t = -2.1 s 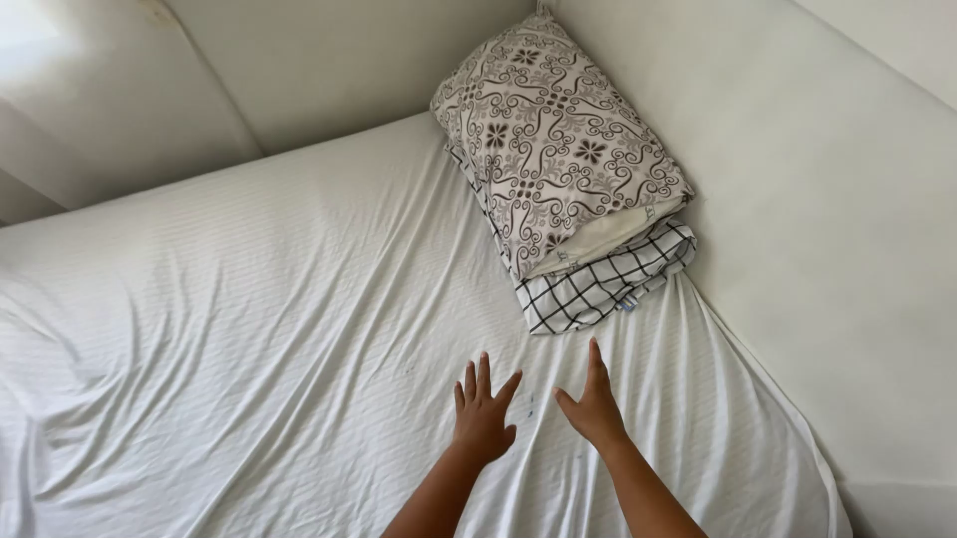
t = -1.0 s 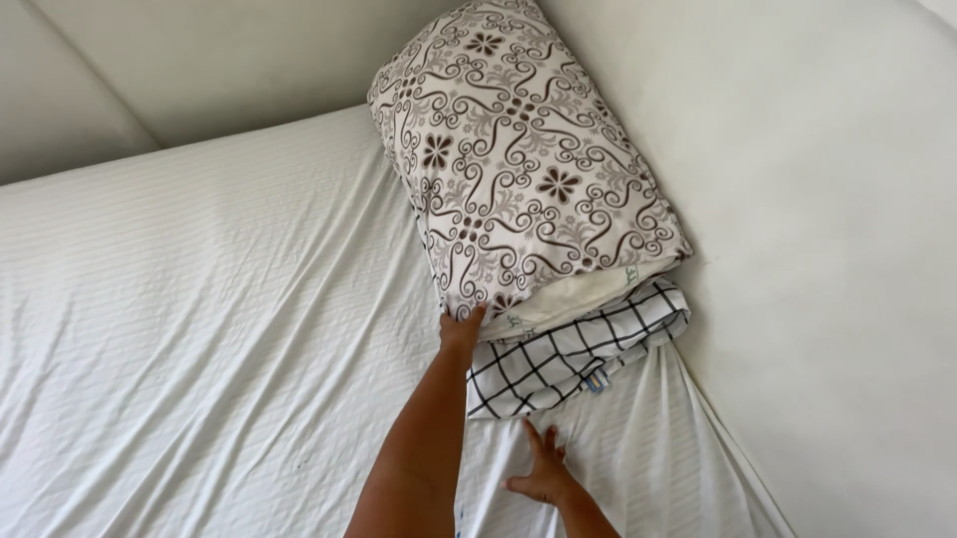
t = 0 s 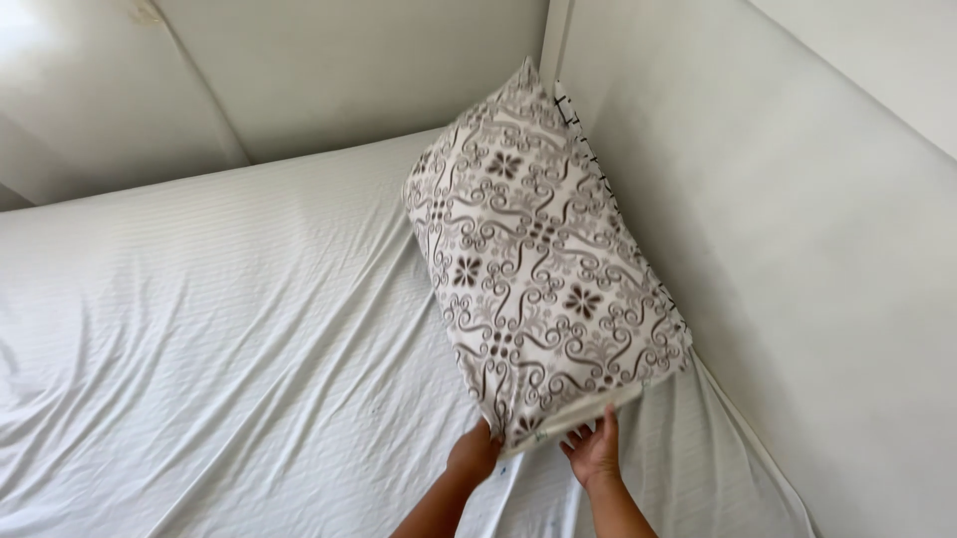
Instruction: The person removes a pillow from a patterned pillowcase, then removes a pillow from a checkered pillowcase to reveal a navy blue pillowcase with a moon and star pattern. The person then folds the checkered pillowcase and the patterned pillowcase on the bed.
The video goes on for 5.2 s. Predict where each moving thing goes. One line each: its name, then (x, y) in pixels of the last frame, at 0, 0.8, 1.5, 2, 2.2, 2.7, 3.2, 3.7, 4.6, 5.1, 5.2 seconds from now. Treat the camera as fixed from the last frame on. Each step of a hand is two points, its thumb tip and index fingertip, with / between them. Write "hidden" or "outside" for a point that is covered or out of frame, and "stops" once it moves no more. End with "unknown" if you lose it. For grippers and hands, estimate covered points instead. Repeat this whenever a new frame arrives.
brown floral patterned pillowcase: (538, 266) (473, 499) outside outside outside outside outside outside outside outside outside
white pillow with green logos: (576, 414) outside (515, 433) outside outside outside (587, 400) (514, 414) (384, 353) (246, 391) (235, 384)
left hand: (499, 438)/(488, 418) outside/(362, 535) (333, 495)/(192, 407) (390, 501)/(377, 421) (430, 535)/(418, 449) (287, 523)/(257, 427) (269, 527)/(266, 461) (358, 518)/(325, 426) (134, 481)/(70, 413) (385, 425)/(384, 354) (389, 440)/(349, 333)
right hand: (609, 406)/(592, 404) outside/(526, 502) outside outside (458, 537)/(424, 453) outside outside outside (553, 410)/(546, 422) (412, 511)/(439, 515) (418, 514)/(445, 522)

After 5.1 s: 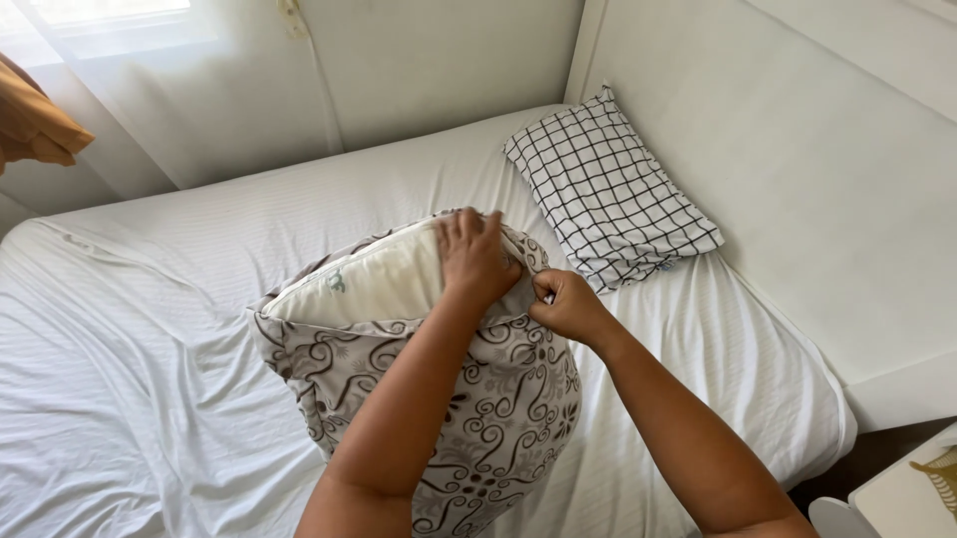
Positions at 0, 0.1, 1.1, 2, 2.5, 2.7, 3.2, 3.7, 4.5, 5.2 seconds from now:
brown floral patterned pillowcase: (471, 411) (472, 407) (454, 424) (488, 442) (513, 443) (525, 452) (522, 457) (504, 432) (462, 419) (454, 402)
white pillow with green logos: (389, 284) (383, 277) (491, 300) (509, 311) (537, 310) (549, 320) (608, 326) (549, 276) (604, 331) (608, 323)
left hand: (512, 264)/(506, 222) (515, 273)/(487, 208) (477, 231)/(461, 234) (466, 339)/(409, 266) (406, 337)/(411, 317) (422, 377)/(423, 356) (464, 359)/(477, 350) (417, 394)/(429, 349) (447, 337)/(440, 320) (364, 368)/(356, 374)
right hand: (537, 308)/(556, 302) (542, 306)/(562, 301) (562, 370)/(561, 343) (568, 271)/(570, 254) (640, 271)/(643, 265) (658, 282)/(660, 277) (493, 327)/(518, 264) (562, 187)/(594, 203) (491, 357)/(472, 311) (473, 327)/(493, 320)

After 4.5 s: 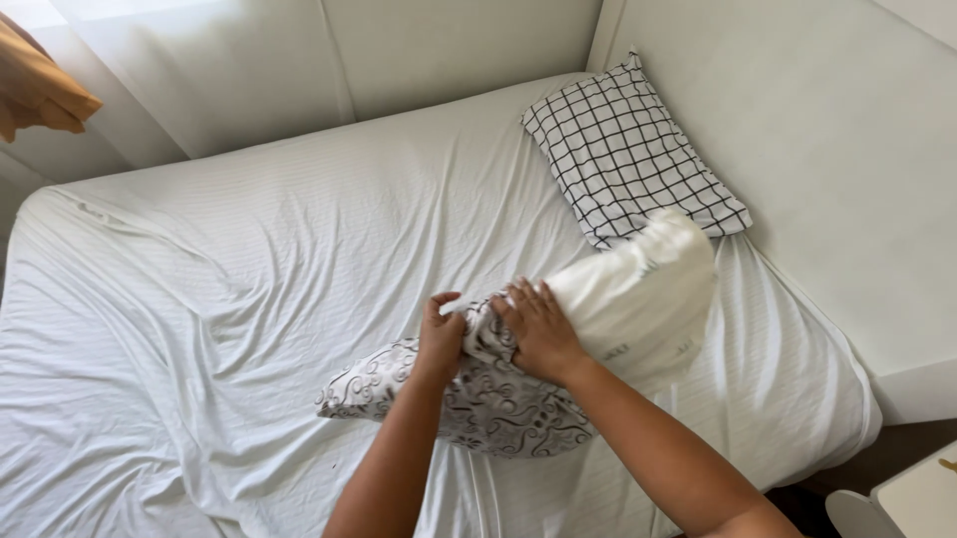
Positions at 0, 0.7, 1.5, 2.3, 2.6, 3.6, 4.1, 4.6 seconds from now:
brown floral patterned pillowcase: (478, 396) (470, 378) (457, 355) (430, 370) (429, 384) (462, 351) (438, 362) (458, 366)
white pillow with green logos: (628, 311) (633, 303) (637, 352) (618, 341) (618, 352) (671, 365) (641, 347) (646, 382)
left hand: (464, 313)/(457, 296) (381, 343)/(373, 349) (374, 285)/(362, 299) (318, 330)/(322, 327) (302, 353)/(311, 351) (266, 313)/(288, 313) (345, 340)/(360, 353) (398, 332)/(405, 346)
right hand: (509, 335)/(491, 288) (491, 304)/(512, 298) (587, 298)/(598, 302) (509, 361)/(520, 321) (526, 379)/(505, 327) (604, 335)/(606, 320) (511, 374)/(517, 304) (500, 393)/(508, 332)

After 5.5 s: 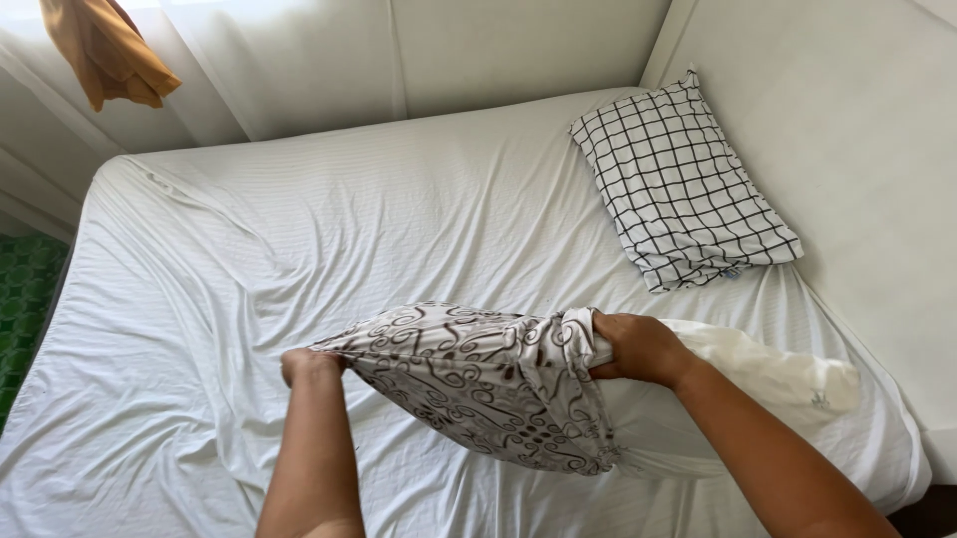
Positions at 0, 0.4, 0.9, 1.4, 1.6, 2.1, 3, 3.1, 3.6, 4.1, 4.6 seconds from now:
brown floral patterned pillowcase: (481, 381) (472, 347) (493, 291) (491, 363) (492, 375) (484, 380) (485, 386) (489, 388) (463, 391) (439, 331) (484, 357)
white pillow with green logos: (710, 396) (709, 373) (737, 328) (657, 415) (658, 427) (643, 428) (686, 370) (689, 372) (655, 331) (644, 333) (657, 404)
left hand: (296, 348)/(311, 332) (262, 320)/(282, 300) (334, 289)/(323, 269) (430, 337)/(430, 313) (455, 342)/(455, 321) (478, 353)/(479, 330) (474, 354)/(498, 341) (484, 376)/(497, 345) (489, 358)/(503, 349) (488, 309)/(498, 302) (447, 355)/(448, 354)
right hand: (589, 374)/(584, 319) (645, 339)/(638, 302) (657, 289)/(658, 280) (540, 455)/(536, 428) (581, 369)/(589, 353) (595, 374)/(590, 365) (570, 388)/(554, 375) (570, 384)/(556, 371) (583, 373)/(535, 314) (602, 332)/(608, 295) (593, 386)/(591, 359)

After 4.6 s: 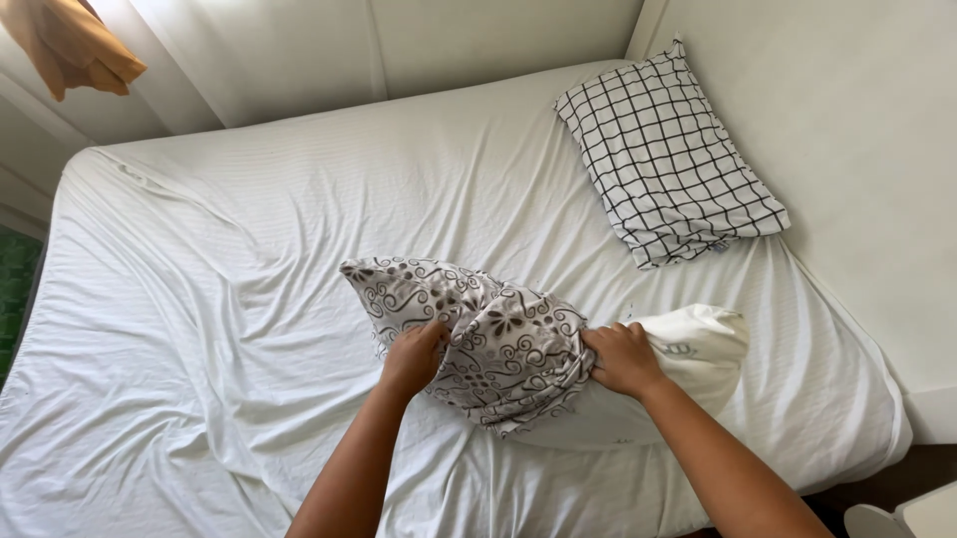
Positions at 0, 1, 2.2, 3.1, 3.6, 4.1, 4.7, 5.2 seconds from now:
brown floral patterned pillowcase: (476, 344) (460, 362) (469, 345) (409, 398) (358, 405) stops
white pillow with green logos: (650, 381) (663, 393) (694, 367) (666, 325) (632, 333) (606, 342) (572, 345) (556, 325)
left hand: (439, 344)/(440, 343) (396, 318)/(388, 325) (441, 340)/(446, 300) (317, 384)/(306, 362) (499, 317)/(492, 306) (467, 336)/(451, 317) (517, 349)/(500, 263) (533, 311)/(518, 265)
right hand: (587, 367)/(583, 340) (570, 381)/(578, 333) (544, 374)/(542, 311) (676, 264)/(670, 245) (551, 332)/(551, 301) (613, 309)/(624, 290) (665, 299)/(656, 290) (668, 250)/(662, 244)

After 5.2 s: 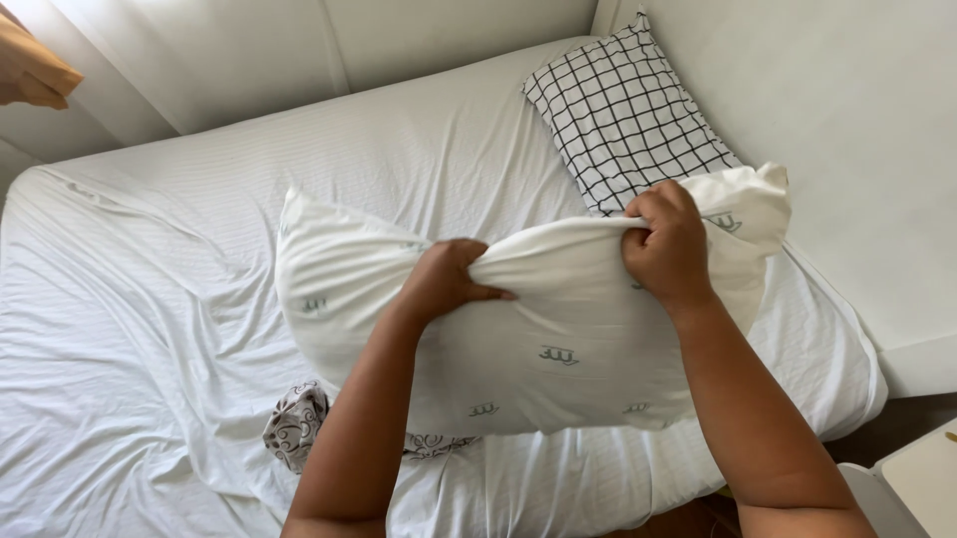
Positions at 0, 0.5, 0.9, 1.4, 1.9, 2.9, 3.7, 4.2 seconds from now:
white pillow with green logos: (531, 314) (480, 345) (474, 358) (470, 356) (609, 249) (576, 254) (553, 211) (553, 211)
black and white checkered pillow: (628, 120) (628, 120) (628, 120) (628, 120) (628, 120) (628, 120) (610, 138) (653, 135)
left hand: (508, 300)/(490, 255) (442, 335)/(412, 304) (398, 383)/(362, 433) (394, 390)/(408, 420) (439, 269)/(455, 263) (604, 296)/(588, 266) (592, 302)/(567, 287) (578, 255)/(567, 260)
right hand: (638, 227)/(631, 222) (569, 351)/(602, 314) (611, 379)/(638, 413) (598, 375)/(606, 373) (784, 291)/(777, 257) (645, 235)/(650, 228) (621, 210)/(621, 226) (679, 142)/(666, 140)

